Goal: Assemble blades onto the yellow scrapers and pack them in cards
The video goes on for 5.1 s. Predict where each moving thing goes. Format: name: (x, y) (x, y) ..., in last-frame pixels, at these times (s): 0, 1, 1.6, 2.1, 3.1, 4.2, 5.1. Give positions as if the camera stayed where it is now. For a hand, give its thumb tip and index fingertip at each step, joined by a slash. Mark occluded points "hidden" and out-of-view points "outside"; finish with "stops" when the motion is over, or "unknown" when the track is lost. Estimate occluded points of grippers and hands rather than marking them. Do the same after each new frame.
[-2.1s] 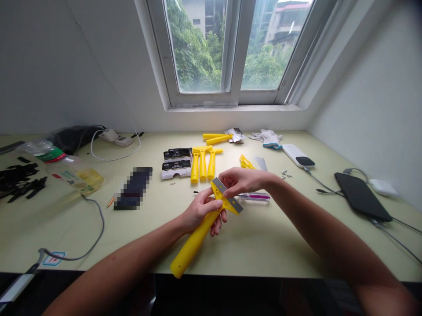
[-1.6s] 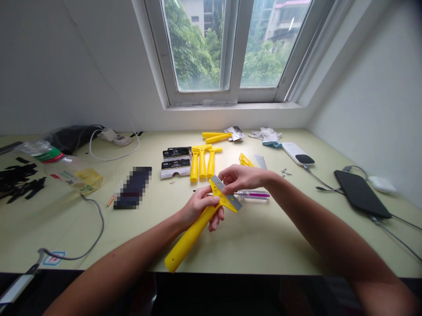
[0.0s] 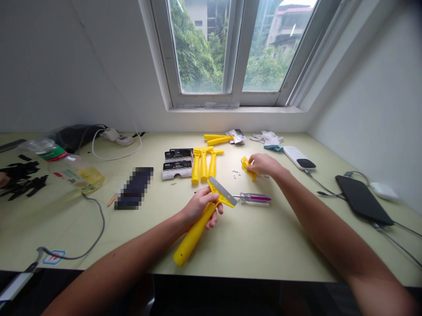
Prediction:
metal scraper blade: (223, 190) (222, 190) (224, 192) (221, 194) hidden (221, 186) (212, 179)
yellow blade clamp plate: (247, 164) (234, 156) (234, 190) (232, 189) (219, 193) (218, 192) (209, 183)
left hand: (220, 194)/(221, 194) (219, 193)/(221, 192) (221, 193)/(223, 197) (221, 191)/(222, 201) (218, 198)/(220, 194) (219, 190)/(218, 196) (213, 182)/(211, 191)
right hand: (247, 169)/(249, 165) (245, 157)/(243, 154) (220, 174)/(217, 174) (221, 179)/(216, 176) (211, 185)/(218, 187) (215, 182)/(219, 187) (242, 174)/(237, 175)

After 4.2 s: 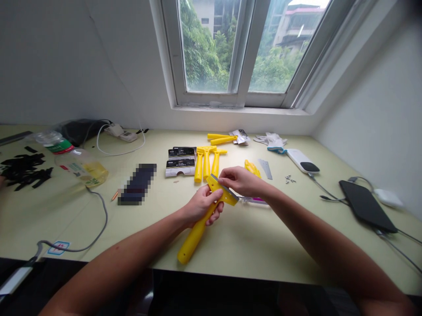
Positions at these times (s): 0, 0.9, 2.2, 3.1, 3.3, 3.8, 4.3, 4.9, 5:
yellow scraper handle: (201, 224) (201, 218) (204, 226) (203, 231) (203, 231) (202, 228) (216, 200) stops
metal scraper blade: (225, 186) (216, 178) (225, 189) (232, 197) (234, 198) (234, 197) (236, 192) stops
yellow blade clamp plate: (222, 191) (213, 183) (222, 192) (226, 199) (227, 199) (227, 197) (230, 192) stops
left hand: (223, 189)/(221, 195) (217, 182)/(215, 191) (224, 190)/(223, 196) (230, 197)/(226, 208) (230, 197)/(227, 210) (229, 195)/(226, 197) (225, 203)/(227, 183) (223, 202)/(225, 181) (224, 202)/(223, 181)
right hand: (219, 181)/(223, 187) (245, 175)/(240, 175) (244, 179)/(245, 182) (218, 190)/(218, 186) (218, 190)/(220, 190) (220, 189)/(218, 189) (223, 181)/(217, 171) stops

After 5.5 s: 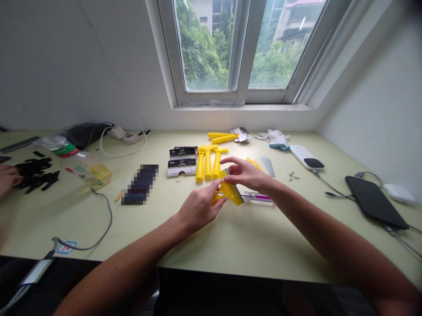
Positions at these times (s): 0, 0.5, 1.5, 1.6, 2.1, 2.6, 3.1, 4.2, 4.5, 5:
yellow scraper handle: (216, 198) (222, 195) (202, 209) (202, 208) (199, 203) (200, 205) (199, 204) (201, 206) (200, 206) (201, 210)
metal scraper blade: (237, 190) (237, 191) (222, 168) (220, 166) (217, 164) (218, 165) (216, 163) (215, 165) (216, 165) (217, 168)
yellow blade clamp plate: (231, 190) (231, 190) (219, 177) hidden hidden hidden hidden hidden hidden hidden
left hand: (226, 200)/(226, 181) (224, 200)/(229, 190) (223, 187)/(219, 173) (221, 183)/(218, 175) (214, 177)/(217, 175) (218, 185)/(219, 173) (215, 183)/(216, 171) (218, 184)/(218, 173) stops
right hand: (224, 179)/(220, 166) (225, 178)/(220, 165) (296, 173)/(296, 171) (296, 174)/(295, 171) (294, 175)/(290, 173) (293, 176)/(291, 173) (295, 174)/(295, 174) (226, 176)/(226, 177) (225, 177)/(222, 170) (226, 180)/(221, 176)

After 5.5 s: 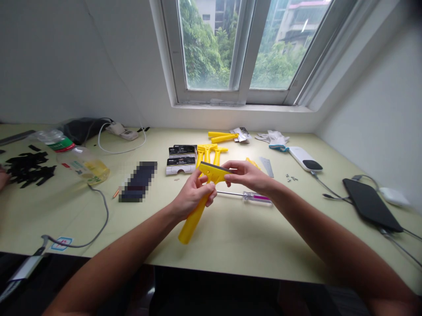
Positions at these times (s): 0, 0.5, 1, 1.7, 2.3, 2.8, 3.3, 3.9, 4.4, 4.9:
yellow scraper handle: (199, 207) (200, 206) (195, 201) (196, 200) (198, 201) (198, 201) (198, 200) stops
metal scraper blade: (215, 166) (215, 167) (208, 161) (206, 161) (209, 164) (209, 164) (208, 164) (200, 162) stops
purple-handled screwdriver: (248, 197) (248, 197) (247, 198) (284, 147) (287, 147) (281, 148) (276, 148) (260, 155) (263, 156) (262, 152)
left hand: (216, 185)/(215, 171) (216, 184)/(214, 172) (209, 178)/(205, 167) (210, 178)/(204, 168) (212, 180)/(206, 170) (213, 181)/(206, 171) (212, 180)/(205, 170) (208, 177)/(199, 168) stops
right hand: (224, 179)/(219, 175) (223, 178)/(216, 174) (256, 201)/(255, 190) (310, 154)/(307, 133) (305, 126)/(325, 127) (297, 129)/(315, 129) (288, 125)/(306, 127) (277, 157)/(290, 133) (281, 147)/(291, 118) (279, 146)/(293, 113)

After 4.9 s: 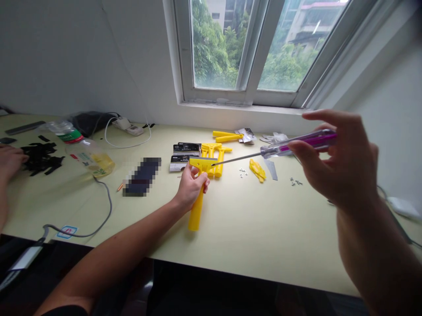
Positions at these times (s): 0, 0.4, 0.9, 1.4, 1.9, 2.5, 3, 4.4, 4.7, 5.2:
yellow scraper handle: (198, 196) (197, 195) (197, 195) (197, 194) (198, 195) (197, 195) (198, 195) (194, 187) (195, 189) (205, 197)
metal scraper blade: (204, 158) (200, 158) (199, 158) (199, 156) (201, 157) (201, 158) (201, 157) (194, 152) (195, 153) (213, 161)
purple-handled screwdriver: (272, 152) (264, 153) (263, 152) (266, 149) (269, 150) (274, 151) (274, 150) hidden (271, 199) (262, 202)
left hand: (211, 174)/(203, 164) (209, 173)/(200, 164) (209, 172)/(200, 163) (207, 171)/(200, 162) (208, 172)/(201, 163) (209, 173)/(202, 164) (208, 172)/(201, 163) (203, 165)/(193, 158) (203, 166)/(196, 159) (212, 171)/(210, 168)
right hand: (288, 148)/(306, 114) (281, 160)/(288, 122) (281, 160)/(289, 125) (280, 157)/(285, 126) (281, 156)/(287, 130) (282, 159)/(284, 128) (280, 156)/(282, 127) (323, 162)/(335, 145) (290, 206)/(282, 192) (265, 188)/(259, 186)

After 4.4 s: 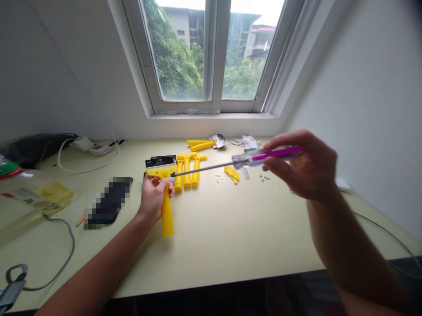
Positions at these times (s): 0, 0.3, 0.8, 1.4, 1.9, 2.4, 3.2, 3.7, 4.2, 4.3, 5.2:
yellow scraper handle: (166, 203) (167, 205) (178, 211) (175, 214) (179, 214) (178, 217) (177, 219) (177, 219) (177, 210) (178, 206) (187, 180)
metal scraper blade: (162, 167) (164, 168) (183, 173) (183, 173) (192, 175) (186, 176) (181, 175) (185, 175) (184, 168) (186, 166) (195, 168)
yellow blade clamp plate: hidden hidden hidden hidden (191, 180) (184, 181) (180, 181) (183, 182) (182, 174) (185, 172) (193, 172)
purple-handled screwdriver: (243, 161) (234, 201) (230, 204) stops
left hand: (173, 179)/(163, 173) (173, 179)/(166, 173) (183, 183)/(182, 180) (179, 185)/(182, 181) (189, 192)/(183, 170) (189, 192)/(181, 170) (189, 189)/(183, 176) (189, 191)/(185, 175) (193, 182)/(187, 172) (193, 179)/(186, 168) (193, 188)/(196, 174)
right hand: (260, 164)/(263, 150) (256, 202)/(248, 191) (236, 190)/(231, 189) (224, 178)/(224, 182) (225, 182)/(221, 184) (211, 171)/(208, 176) (192, 187)/(193, 188) (193, 185)/(189, 180) (191, 179)/(188, 175) (192, 178)/(190, 173) (251, 160)/(247, 163)

